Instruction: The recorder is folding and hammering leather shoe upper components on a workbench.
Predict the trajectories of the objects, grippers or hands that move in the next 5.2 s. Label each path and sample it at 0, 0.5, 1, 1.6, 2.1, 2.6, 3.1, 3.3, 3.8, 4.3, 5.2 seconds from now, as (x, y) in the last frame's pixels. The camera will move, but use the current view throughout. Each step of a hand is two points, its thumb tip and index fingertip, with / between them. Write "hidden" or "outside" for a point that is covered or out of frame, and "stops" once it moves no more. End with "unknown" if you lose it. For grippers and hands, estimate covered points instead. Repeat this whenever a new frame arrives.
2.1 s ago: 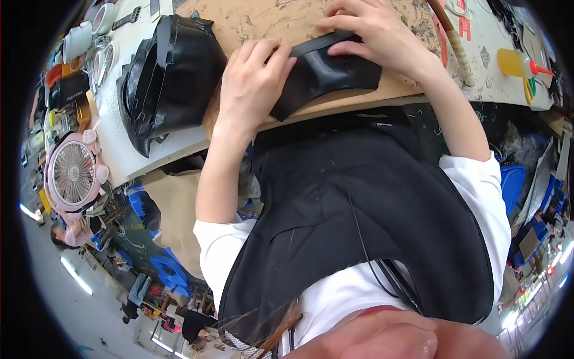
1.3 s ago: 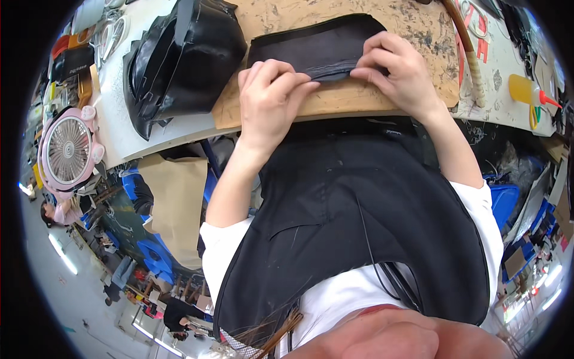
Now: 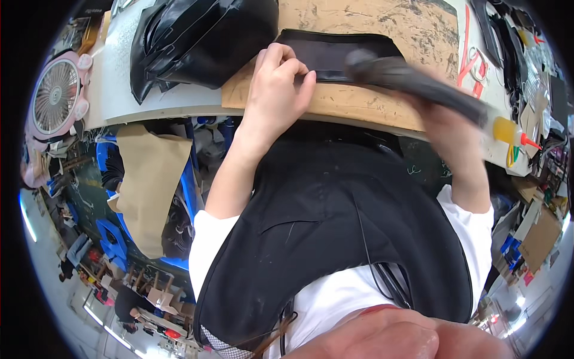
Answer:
black leather shoe upper piece: (334, 57) (334, 61) (348, 56) (259, 9) hidden hidden hidden hidden hidden hidden hidden
black leather shoe upper piece: hidden hidden hidden (482, 23) (451, 20) (339, 97) (378, 74) (373, 73) (367, 71) (369, 74) (375, 75)
wooden-handled hammer: (422, 85) (339, 23) (426, 49) (463, 71) stops
left hand: (310, 73)/(302, 71) (316, 71)/(306, 72) (340, 78)/(345, 67) (257, 49)/(261, 15) (369, 69)/outside (342, 84)/(343, 65) (347, 105)/(353, 96) (349, 109)/(339, 106) (349, 120)/(367, 102) (359, 135)/(383, 107) (328, 132)/(336, 104)
right hand: (395, 86)/(404, 75) (330, 34)/(337, 29) (413, 57)/(419, 49) (487, 44)/(498, 48) (482, 50)/(477, 35) (364, 89)/(358, 66) (393, 103)/(391, 97) (380, 100)/(388, 101) (374, 96)/(386, 94) (398, 105)/(407, 106) (411, 109)/(424, 106)

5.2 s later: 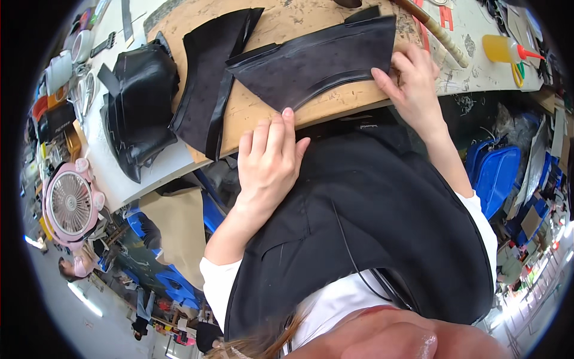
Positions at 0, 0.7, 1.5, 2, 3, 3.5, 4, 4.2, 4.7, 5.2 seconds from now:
black leather shoe upper piece: (316, 61) (328, 99) (317, 27) (308, 64) (311, 65) (300, 70) (322, 61) (325, 59) (150, 73) hidden
black leather shoe upper piece: (211, 79) (211, 79) (211, 79) (211, 79) (211, 79) (211, 79) (211, 79) (211, 79) (211, 79) (190, 35)
wooden-handled hammer: (422, 18) (422, 18) (422, 18) (422, 18) (420, 62) (302, 28) (396, 13) (412, 7) outside (387, 9)
left hand: (298, 140)/(289, 113) (302, 98)/(292, 72) (270, 70)/(283, 53) (302, 92)/(291, 97) (285, 94)/(275, 98) (285, 91)/(278, 93) (299, 98)/(282, 67) (305, 91)/(308, 64) (197, 97)/(190, 76) (210, 81)/(205, 75)
right hand: (376, 73)/(389, 63) (340, 74)/(333, 51) (368, 34)/(365, 28) (339, 74)/(352, 70) (392, 71)/(397, 50) (289, 58)/(289, 39) (370, 27)/(381, 19) (386, 9)/(398, 10) outside (336, 51)/(328, 29)

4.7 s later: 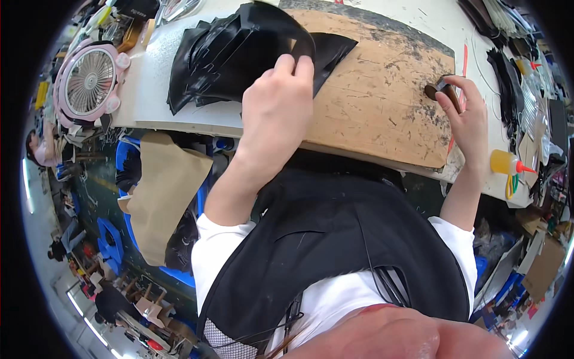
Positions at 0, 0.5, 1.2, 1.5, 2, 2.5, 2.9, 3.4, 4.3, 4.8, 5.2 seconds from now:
black leather shoe upper piece: (328, 56) (317, 37) hidden hidden hidden hidden hidden hidden hidden hidden hidden
stack of glossy black leather uppers: (226, 63) (226, 63) (238, 55) (227, 59) (262, 68) (160, 137) (185, 185) (173, 205) (184, 202) hidden hidden
left hand: (298, 83)/(302, 65) (302, 80)/(300, 73) (206, 58)/(197, 68) (197, 58)/(205, 50) (242, 73)/(249, 67) (173, 173)/(146, 142) (181, 194)/(168, 188) (172, 219)/(156, 212) (179, 216)/(164, 217) (139, 258)/(173, 158) unknown
right hand: (437, 94)/(447, 79) (397, 116)/(400, 98) (288, 46)/(280, 52) (284, 46)/(272, 53) (316, 42)/(294, 53) (189, 123)/(186, 95) (183, 169)/(185, 162) (172, 193)/(170, 181) (213, 173)/(216, 158) (439, 123)/(455, 113) (449, 130)/(458, 130)

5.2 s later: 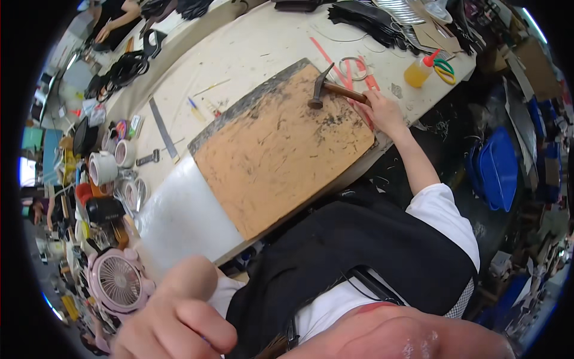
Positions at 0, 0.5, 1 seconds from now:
wooden-handled hammer: (345, 92) (377, 75) (377, 75)
bundle of flat dark leather pieces: (366, 18) (365, 13) outside
right hand: (361, 107)/(367, 98) (375, 34)/(383, 23) (366, 6)/outside

